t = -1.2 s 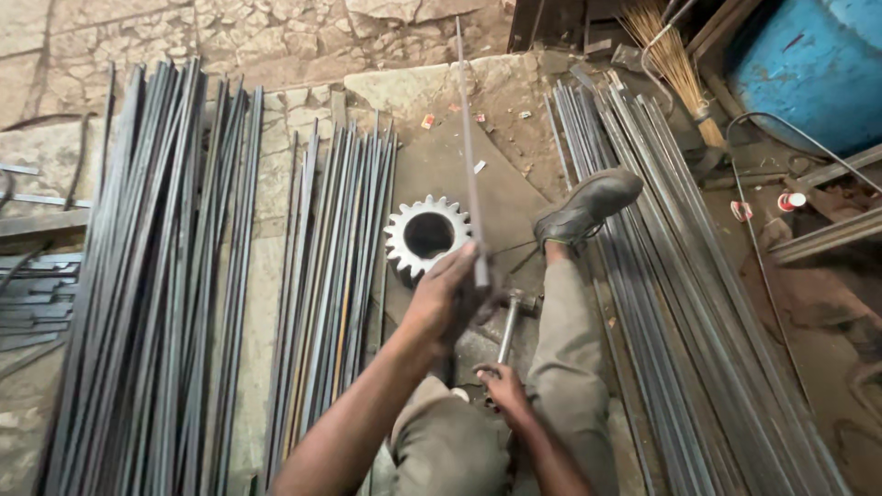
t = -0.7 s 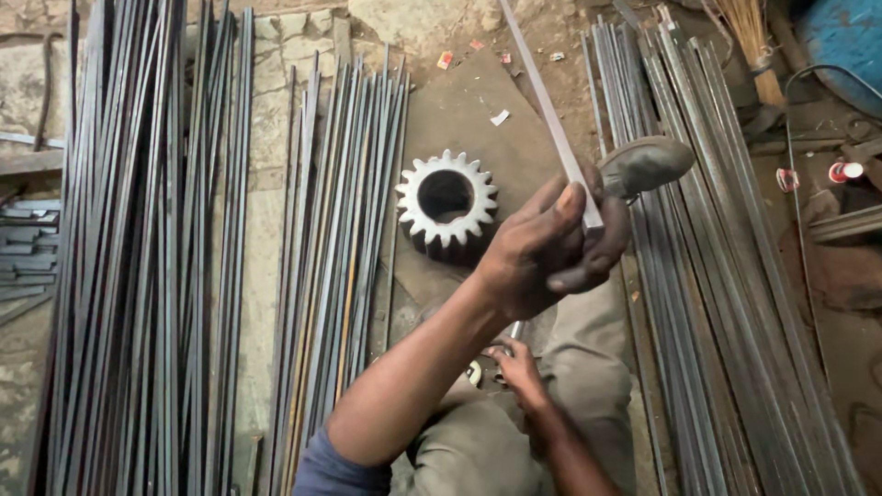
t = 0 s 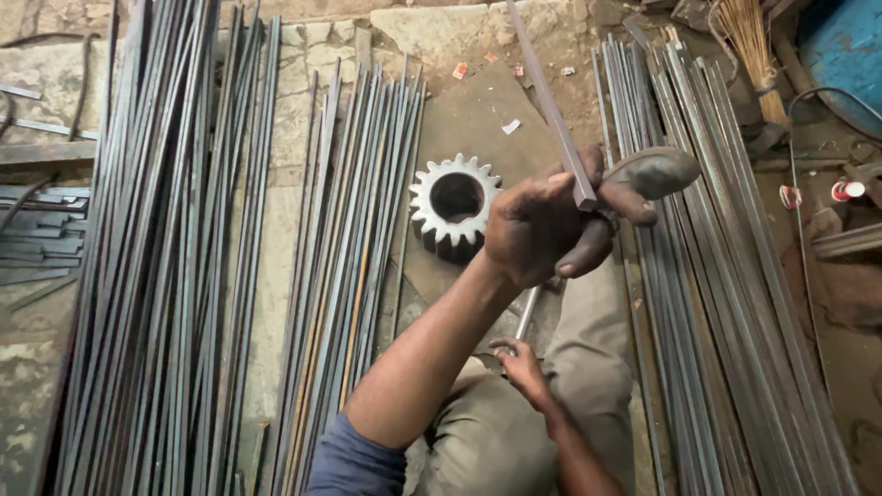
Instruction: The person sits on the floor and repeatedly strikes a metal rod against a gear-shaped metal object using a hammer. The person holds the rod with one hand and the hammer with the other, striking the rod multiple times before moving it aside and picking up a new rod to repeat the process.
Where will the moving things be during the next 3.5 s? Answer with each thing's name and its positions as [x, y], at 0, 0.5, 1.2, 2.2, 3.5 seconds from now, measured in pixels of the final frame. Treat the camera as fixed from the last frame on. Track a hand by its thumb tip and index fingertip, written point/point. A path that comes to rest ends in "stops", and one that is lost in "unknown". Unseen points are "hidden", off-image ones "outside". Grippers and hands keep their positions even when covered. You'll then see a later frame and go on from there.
long thin metal rod: [546, 99] [474, 154] [431, 206] [438, 182] [539, 104]
metal-handled hammer: [528, 313] [530, 306] [526, 270] [500, 274] [496, 228]
left hand: [555, 172]/[580, 186] [468, 232]/[475, 249] [367, 436]/[373, 454] [391, 361]/[397, 370] [558, 191]/[600, 213]
right hand: [497, 353]/[491, 348] [501, 351]/[512, 322] [518, 326]/[520, 342] [505, 326]/[516, 325] [510, 323]/[518, 315]

